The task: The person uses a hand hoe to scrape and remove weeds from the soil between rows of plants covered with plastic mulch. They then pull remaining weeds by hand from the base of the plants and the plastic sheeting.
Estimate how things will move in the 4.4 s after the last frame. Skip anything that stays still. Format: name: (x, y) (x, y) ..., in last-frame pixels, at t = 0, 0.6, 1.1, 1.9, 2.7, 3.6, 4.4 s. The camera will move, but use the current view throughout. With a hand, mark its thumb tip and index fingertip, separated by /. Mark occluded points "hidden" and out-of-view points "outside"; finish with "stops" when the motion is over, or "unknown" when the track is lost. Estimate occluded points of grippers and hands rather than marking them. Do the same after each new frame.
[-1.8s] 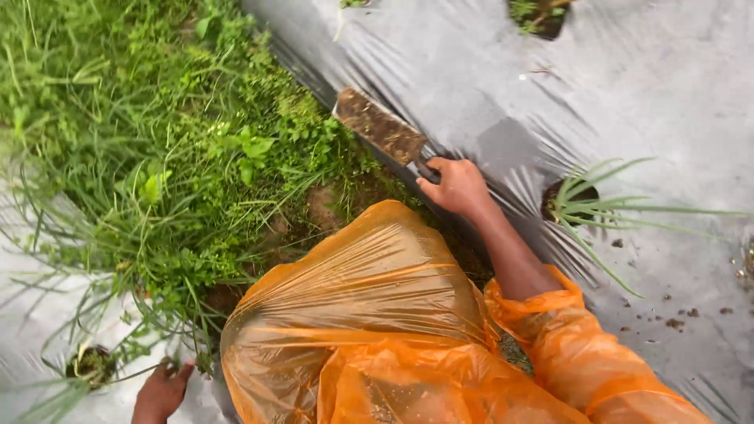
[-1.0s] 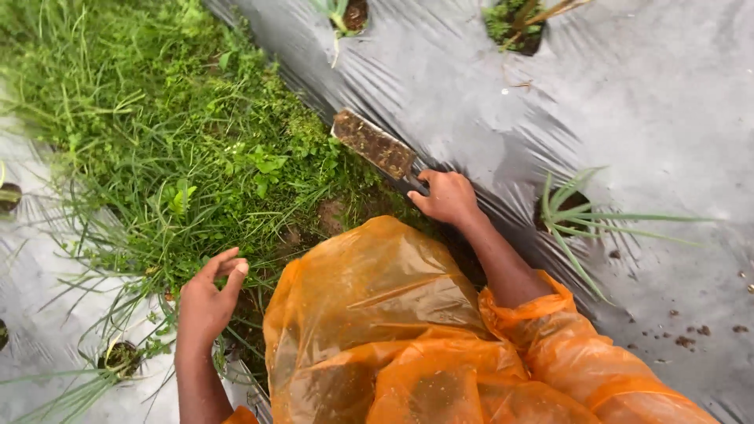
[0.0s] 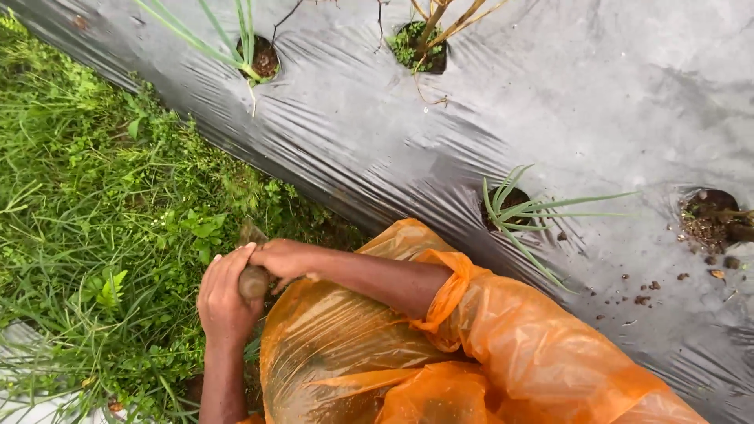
hand hoe with wooden handle: (253, 261) (173, 284) (198, 283) hidden (199, 281) stops
clump of small green weeds: (408, 45) (408, 45) (408, 45) (408, 45) (408, 45) (390, 47) (411, 56)
left hand: (263, 270)/(249, 246) (160, 275)/(145, 272) (195, 277)/(175, 279) (186, 241)/(176, 236) (396, 70)/(386, 41) (391, 52)/(397, 55) (416, 76)/(411, 70)
right hand: (238, 258)/(249, 263) (322, 155)/(310, 151) (460, 76)/(455, 65) (446, 58)/(446, 51) (431, 64)/(437, 63) (455, 55)/(455, 52) (458, 61)/(456, 57)

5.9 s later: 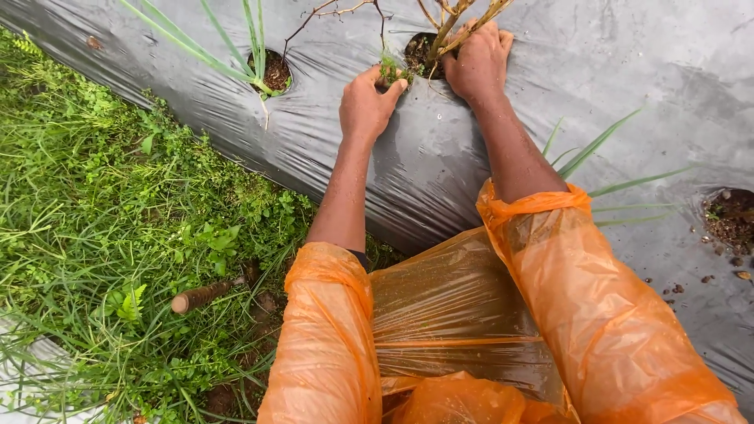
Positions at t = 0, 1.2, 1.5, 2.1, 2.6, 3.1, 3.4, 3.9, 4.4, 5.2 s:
clump of small green weeds: (390, 72) (361, 68) (358, 70) (358, 74) (354, 62) (384, 38) (388, 38) (412, 45) (429, 53) (387, 83)
left hand: (406, 82)/(388, 72) (377, 72)/(373, 71) (373, 75)/(369, 80) (369, 78)/(365, 92) (364, 68)/(358, 74) (393, 45)/(393, 50) (406, 44)/(402, 49) (425, 53)/(418, 54) (436, 67)/(428, 74) (390, 91)/(388, 88)
right hand: (443, 49)/(456, 51) (466, 40)/(483, 57) (470, 42)/(483, 57) (447, 42)/(472, 62) (441, 38)/(440, 38) (450, 49)/(447, 43) (453, 49)/(446, 43) (450, 51)/(444, 62) (452, 49)/(442, 62) (403, 64)/(388, 69)

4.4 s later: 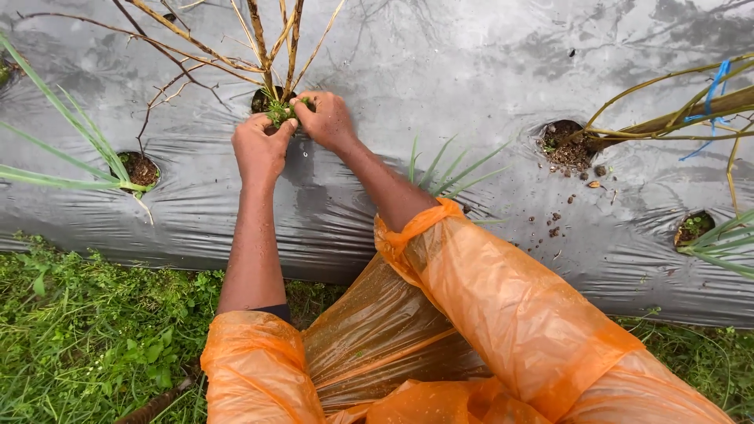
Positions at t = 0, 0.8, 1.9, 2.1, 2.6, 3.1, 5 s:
clump of small green weeds: (279, 112) (246, 152) outside outside hidden hidden hidden
left hand: (291, 122)/(286, 130) (253, 157)/(250, 155) outside outside outside outside outside
right hand: (298, 102)/(295, 115) (247, 133)/(245, 139) outside outside (167, 248)/(177, 258) (175, 174)/(178, 173) (162, 183)/(157, 143)

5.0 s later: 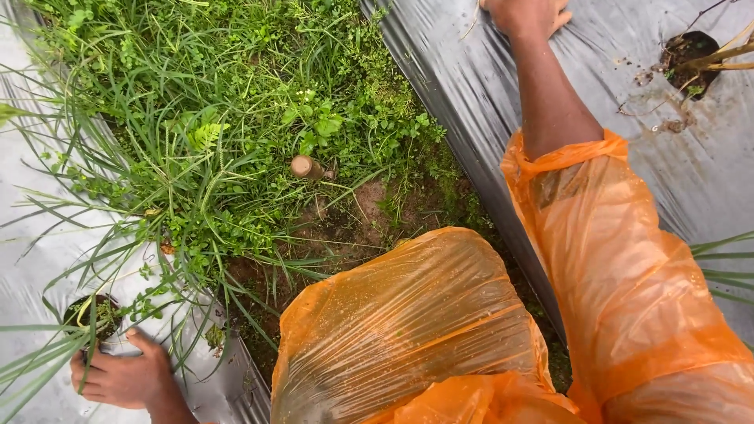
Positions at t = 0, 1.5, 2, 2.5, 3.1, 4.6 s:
small leafy weed sprig: hidden hidden (525, 15) (506, 23) (482, 34) hidden

